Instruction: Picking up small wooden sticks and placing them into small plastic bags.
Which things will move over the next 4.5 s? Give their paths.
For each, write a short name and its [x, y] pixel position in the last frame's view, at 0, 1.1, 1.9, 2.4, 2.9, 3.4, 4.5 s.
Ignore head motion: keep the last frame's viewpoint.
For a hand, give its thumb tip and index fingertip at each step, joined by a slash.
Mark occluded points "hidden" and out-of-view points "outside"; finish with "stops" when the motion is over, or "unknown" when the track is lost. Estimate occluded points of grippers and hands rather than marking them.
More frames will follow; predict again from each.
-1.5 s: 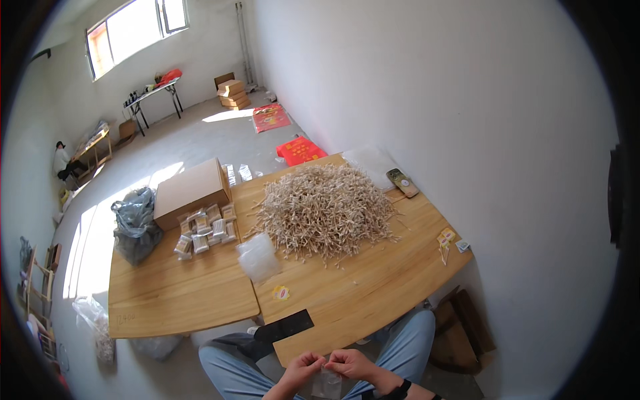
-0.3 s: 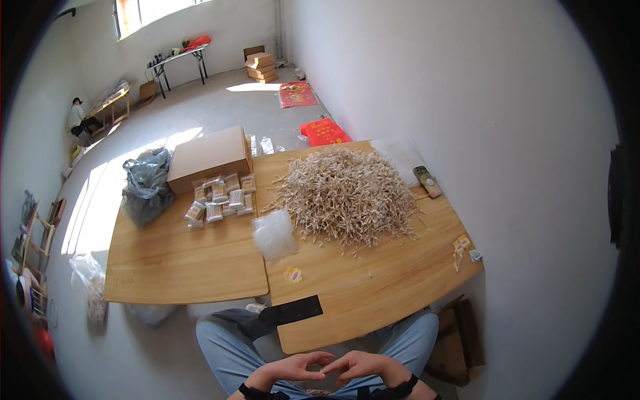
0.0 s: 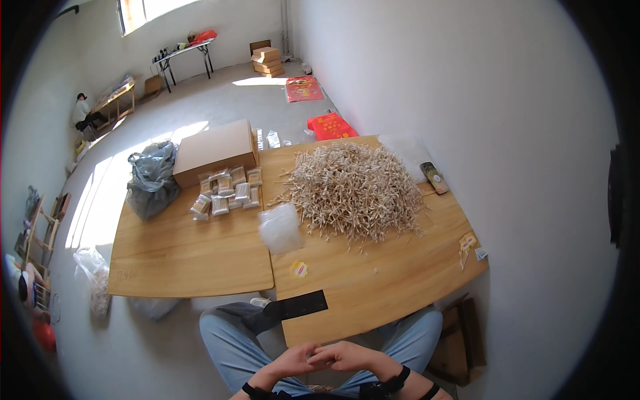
small clear plastic bag: [312, 364] [264, 309] [275, 308] stops
stack of clear plastic bags: [281, 228] [281, 228] [281, 228] [280, 220] [294, 211] stops
left hand: [324, 368]/[322, 353] [284, 310]/[288, 285] [296, 314]/[295, 289] [303, 231]/[298, 214] [288, 210]/[281, 195] [312, 203]/[295, 197] [273, 205]/[275, 203]
right hand: [327, 364]/[306, 359] [359, 295]/[356, 284] [357, 296]/[355, 285] [356, 300]/[354, 290] stops

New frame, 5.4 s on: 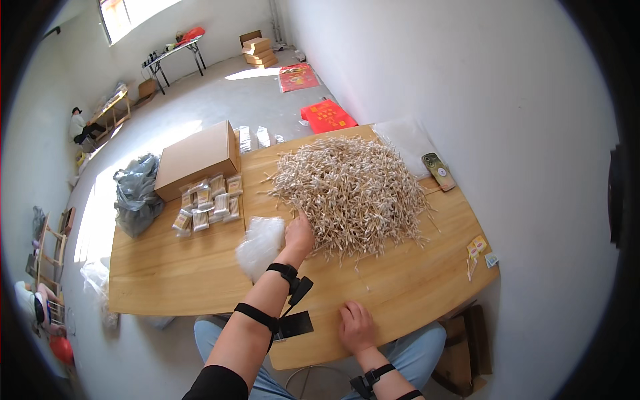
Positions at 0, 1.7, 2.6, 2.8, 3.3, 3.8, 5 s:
small bunch of cotton swabs: hidden hidden hidden hidden [353, 274] [339, 288] [336, 307]
single cotton swab: hidden hidden [320, 318] [305, 345] stops
left hand: [304, 229]/[299, 215] [263, 270]/[254, 243] [327, 318]/[319, 297] [329, 320]/[323, 299] [330, 320]/[324, 302] [330, 318]/[322, 299] [320, 319]/[320, 309]
right hand: [344, 318]/[343, 310] [347, 318]/[344, 307] [356, 297]/[356, 293] [363, 283]/[360, 276] [349, 293]/[349, 288] [349, 299]/[349, 296] [350, 308]/[353, 303]

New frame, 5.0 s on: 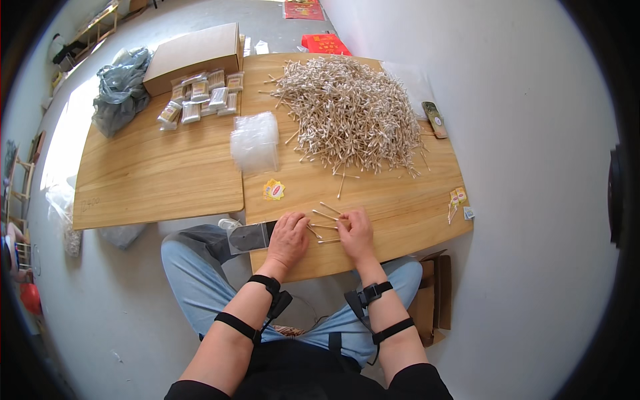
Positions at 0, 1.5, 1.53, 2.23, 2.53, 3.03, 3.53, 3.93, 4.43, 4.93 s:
single cotton swab: [341, 186] [341, 186] [341, 186] [341, 186] [342, 185] [320, 221] hidden hidden hidden hidden
single cotton swab: [347, 176] [347, 176] [347, 176] [347, 176] [347, 176] [347, 176] [331, 188] hidden hidden hidden
left hand: [306, 232]/[308, 220] [311, 236]/[313, 230] [312, 236]/[313, 229] [316, 242]/[313, 225] [312, 237]/[310, 221] [312, 234]/[307, 213] [314, 237]/[309, 224] [317, 236]/[311, 219] [314, 236]/[308, 219] [321, 237]/[316, 212]
right hand: [338, 224]/[341, 219] [335, 223]/[332, 219] [337, 224]/[334, 218] [332, 231]/[337, 219] [339, 197]/[347, 194] [328, 223]/[331, 220] [337, 197]/[342, 196] [343, 176]/[350, 172] [339, 214]/[342, 211] [336, 177]/[345, 175]

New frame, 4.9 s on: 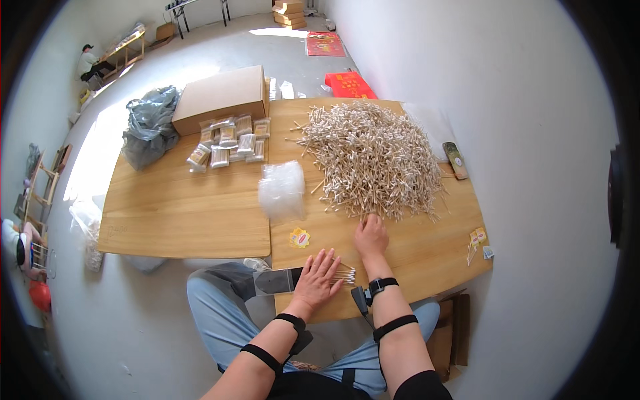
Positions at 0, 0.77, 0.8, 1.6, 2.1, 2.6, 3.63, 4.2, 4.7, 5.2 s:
single cotton swab: hidden [357, 234] [357, 233] [345, 245] [343, 259] hidden hidden hidden hidden hidden
right hand: [359, 223]/[367, 220] [365, 247]/[369, 248] [365, 245]/[369, 246] [352, 253]/[356, 251] [348, 259]/[351, 258] [342, 257]/[342, 251] [348, 226]/[349, 212] [362, 257]/[362, 250] [351, 251]/[356, 249] [363, 238]/[362, 234]

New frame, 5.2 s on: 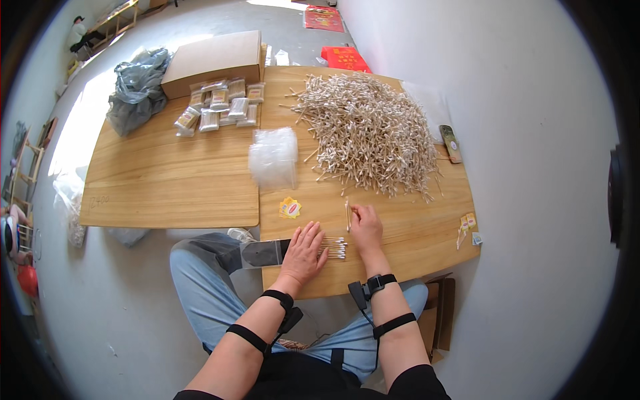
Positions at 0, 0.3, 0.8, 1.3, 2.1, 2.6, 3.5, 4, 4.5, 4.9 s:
single cotton swab: [348, 217] [328, 228] hidden hidden hidden hidden hidden hidden hidden hidden
left hand: [327, 249]/[322, 232] [324, 247]/[319, 225] [329, 251]/[325, 226] [328, 251]/[324, 231] [325, 243]/[318, 218] [321, 264]/[318, 227] unknown
right hand: [355, 213]/[354, 209] [338, 224]/[331, 224] [351, 227]/[347, 217] [346, 228]/[340, 215] [344, 229]/[337, 217] [362, 236]/[355, 225] [347, 252]/[342, 257] [340, 255]/[344, 254] stops

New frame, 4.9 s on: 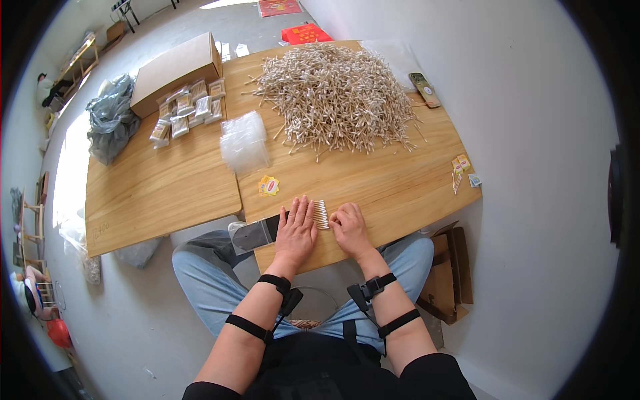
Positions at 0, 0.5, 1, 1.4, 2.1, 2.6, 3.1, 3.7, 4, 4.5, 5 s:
right hand: [331, 222]/[334, 222] [332, 223]/[333, 222] [331, 224]/[334, 222] [331, 223]/[333, 222] [336, 238]/[339, 236] [335, 244]/[334, 237] [338, 229]/[332, 224] [338, 227]/[331, 220] [337, 226]/[330, 218] [336, 225]/[330, 214] [336, 223]/[329, 210]

